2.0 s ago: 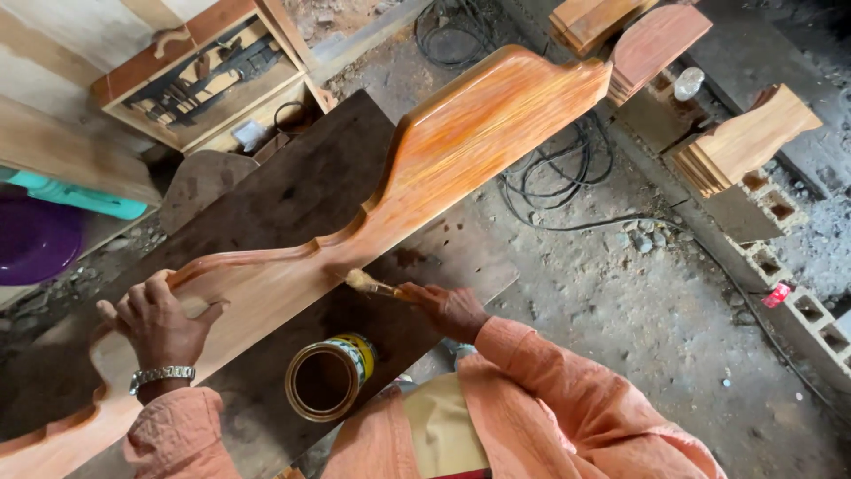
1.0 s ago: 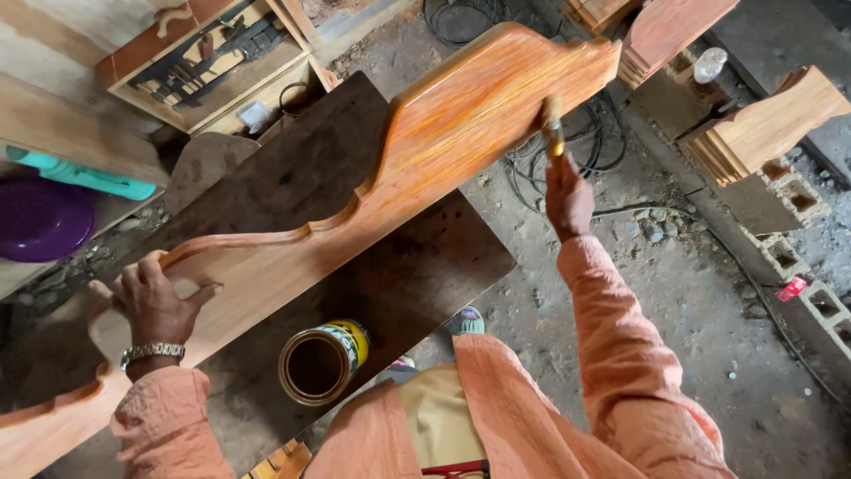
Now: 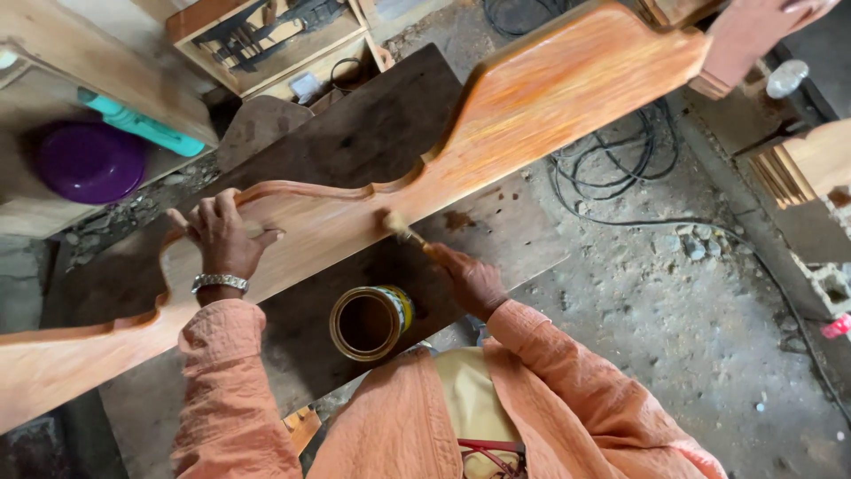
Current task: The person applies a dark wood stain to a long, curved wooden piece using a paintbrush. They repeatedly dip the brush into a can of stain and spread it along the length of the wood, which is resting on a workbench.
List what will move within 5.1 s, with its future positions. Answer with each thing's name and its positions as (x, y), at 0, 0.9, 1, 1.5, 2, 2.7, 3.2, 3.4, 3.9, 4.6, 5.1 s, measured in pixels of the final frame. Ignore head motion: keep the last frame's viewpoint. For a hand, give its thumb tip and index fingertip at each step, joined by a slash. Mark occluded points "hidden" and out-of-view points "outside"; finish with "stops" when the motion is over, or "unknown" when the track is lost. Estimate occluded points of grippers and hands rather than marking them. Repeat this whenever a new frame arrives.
paintbrush with yellow and black handle: (415, 238) (417, 222) (416, 225) (495, 185) (482, 199) (444, 224) (556, 173) (627, 154) (443, 231) (429, 188) (494, 159)
long curved wooden board: (319, 226) (295, 239) (294, 240) (295, 247) (300, 242) (295, 231) (306, 231) (306, 229) (306, 231) (256, 269) (254, 267)
left hand: (281, 237)/(235, 194) (283, 246)/(240, 209) (283, 247)/(240, 212) (287, 256)/(241, 224) (279, 251)/(238, 217) (285, 234)/(241, 194) (282, 236)/(238, 196) (281, 237)/(237, 196) (281, 243)/(236, 199) (291, 287)/(235, 252) (286, 289)/(234, 253)
right hand: (444, 266)/(443, 242) (435, 256)/(428, 228) (437, 254)/(429, 229) (502, 235)/(497, 222) (505, 223)/(499, 203) (453, 262)/(452, 253) (561, 196)/(563, 182) (612, 176)/(614, 174) (447, 264)/(453, 242) (446, 224)/(453, 210) (508, 166)/(526, 164)

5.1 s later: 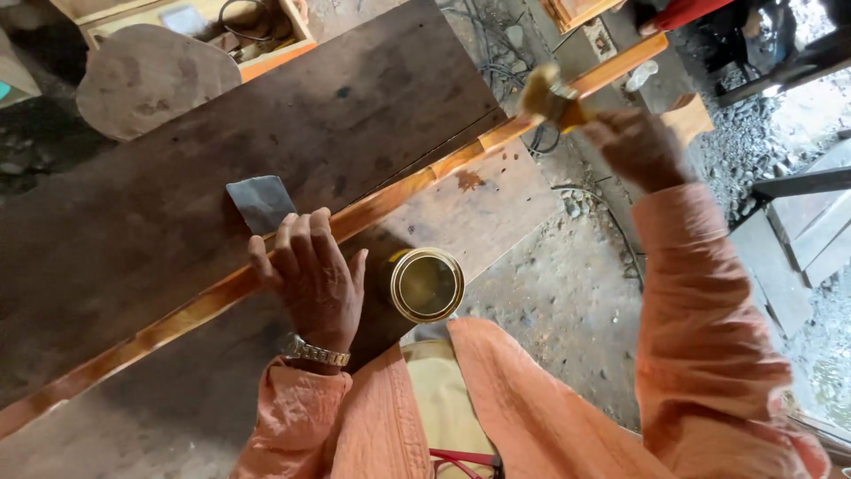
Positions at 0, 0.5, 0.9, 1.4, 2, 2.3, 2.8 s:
paintbrush with yellow and black handle: (565, 110) (507, 132) (551, 108) (468, 154) (491, 152) (540, 110) (517, 98)
left hand: (362, 253)/(321, 210) (360, 254)/(315, 211) (357, 255)/(313, 211) (360, 256)/(313, 214) (360, 252)/(314, 210) (356, 241)/(313, 211) (381, 238)/(322, 213)
right hand: (590, 116)/(592, 116) (526, 172)/(533, 156) (552, 144)/(576, 148) (474, 180)/(483, 178) (513, 172)/(518, 162) (562, 114)/(565, 117) (550, 127)/(533, 96)

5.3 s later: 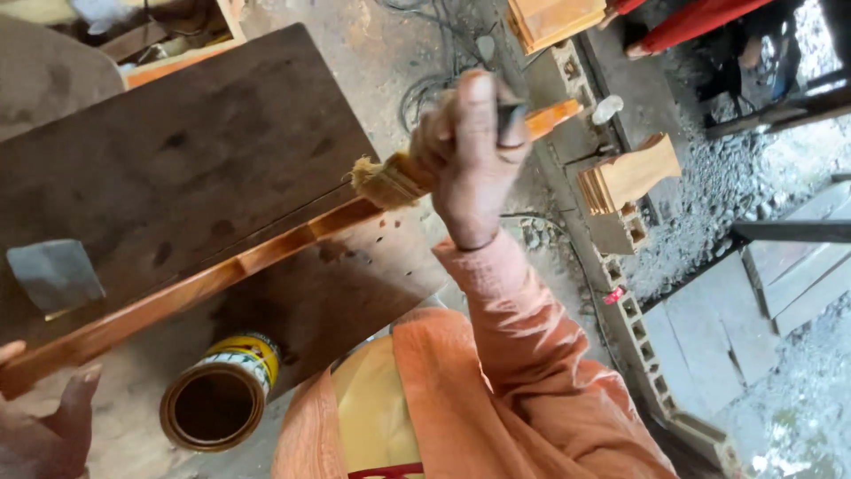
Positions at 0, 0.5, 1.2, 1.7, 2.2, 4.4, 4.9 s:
paintbrush with yellow and black handle: (412, 173) (624, 82) (585, 112) (465, 139) (505, 117) (664, 60) (672, 77)
right hand: (497, 77)/(469, 115) (755, 61)/(678, 75) (761, 101)/(649, 115) (572, 99)/(506, 146) (613, 112)/(547, 148) (785, 25)/(709, 61) (789, 64)/(723, 83)

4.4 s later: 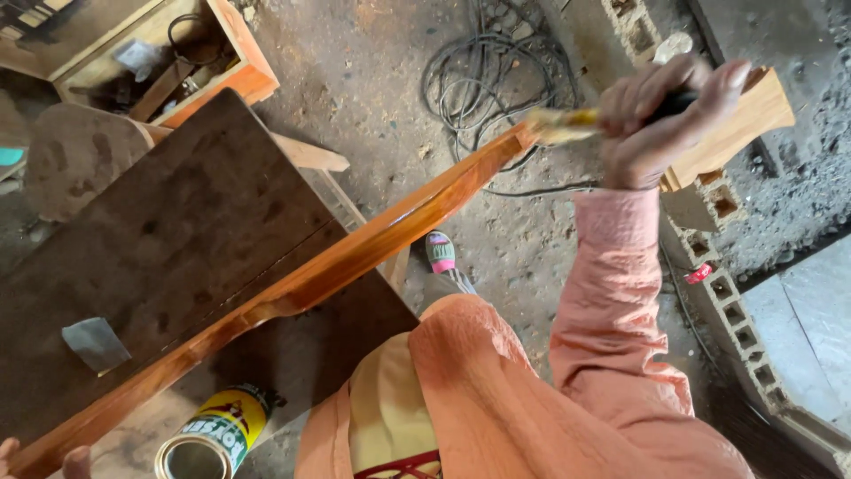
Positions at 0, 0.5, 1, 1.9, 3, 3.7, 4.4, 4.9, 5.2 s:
paintbrush with yellow and black handle: (582, 122) (623, 123) (616, 122) (517, 216) (465, 348) (180, 437) (203, 404) (155, 427) (180, 378)
long curved wooden board: hidden hidden hidden (121, 403) (61, 460) (68, 452) (61, 450) (49, 456) (68, 445)
right hand: (760, 71)/(658, 113) (801, 108)/(708, 123) (763, 97)/(686, 117) (683, 277)/(601, 251) (538, 422)/(518, 395) outside/(223, 469) (157, 462)/(208, 437) (156, 435)/(177, 428) (71, 401)/(120, 394)

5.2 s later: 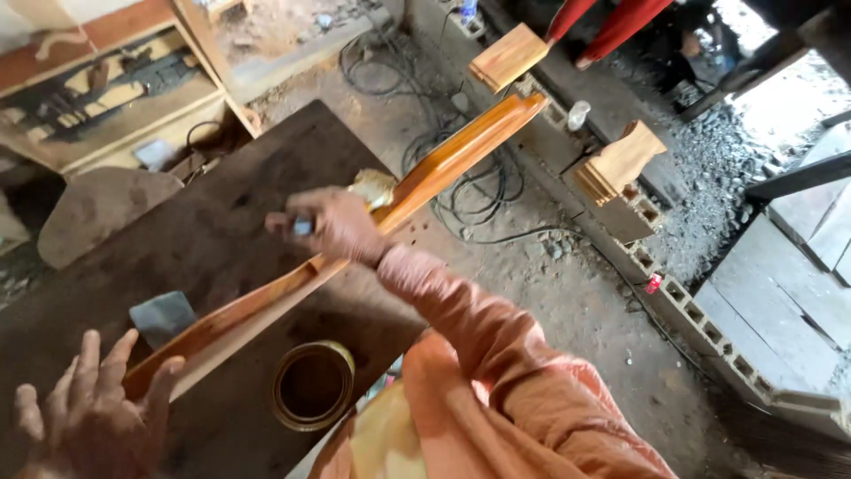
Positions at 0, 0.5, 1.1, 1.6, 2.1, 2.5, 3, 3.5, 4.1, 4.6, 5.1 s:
paintbrush with yellow and black handle: (362, 198) (303, 148) (282, 206) (311, 247) (364, 234) (319, 254) (337, 248) (331, 233) (299, 240) (333, 260) (309, 295)
long curved wooden board: (193, 349) (193, 341) (177, 359) (174, 355) (172, 354) (197, 341) (171, 357) (172, 356) (171, 355) (166, 347) (178, 352)
left hand: (171, 358)/(123, 335) (186, 356)/(123, 334) (197, 358)/(134, 341) (192, 351)/(131, 336) stops
right hand: (271, 220)/(303, 225) (260, 149)/(278, 164) (235, 198)/(274, 234) (315, 225)/(318, 250) (349, 231)/(354, 246) (311, 262)/(315, 275) (327, 254)/(337, 269) (332, 196)/(333, 222) (244, 182)/(272, 197) (344, 271)/(346, 283) (361, 230)/(349, 274)

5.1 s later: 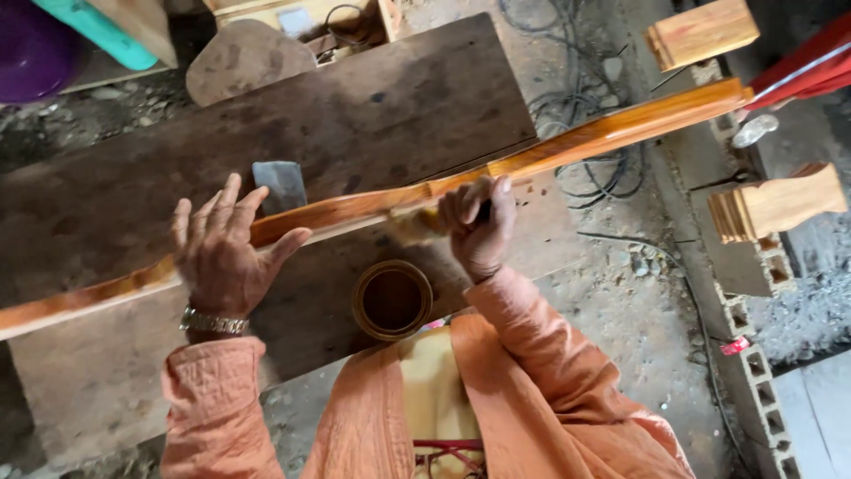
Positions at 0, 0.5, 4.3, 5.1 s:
paintbrush with yellow and black handle: (432, 221) (458, 176) (765, 80) (484, 170)
long curved wooden board: (295, 224) (289, 223) (352, 197) (285, 236)
left hand: (307, 230)/(261, 192) (307, 233)/(261, 195) (335, 213)/(275, 175) (314, 246)/(256, 205)
right hand: (512, 175)/(478, 216) (476, 135)/(475, 182) (774, 47)/(758, 75) (494, 147)/(498, 173)

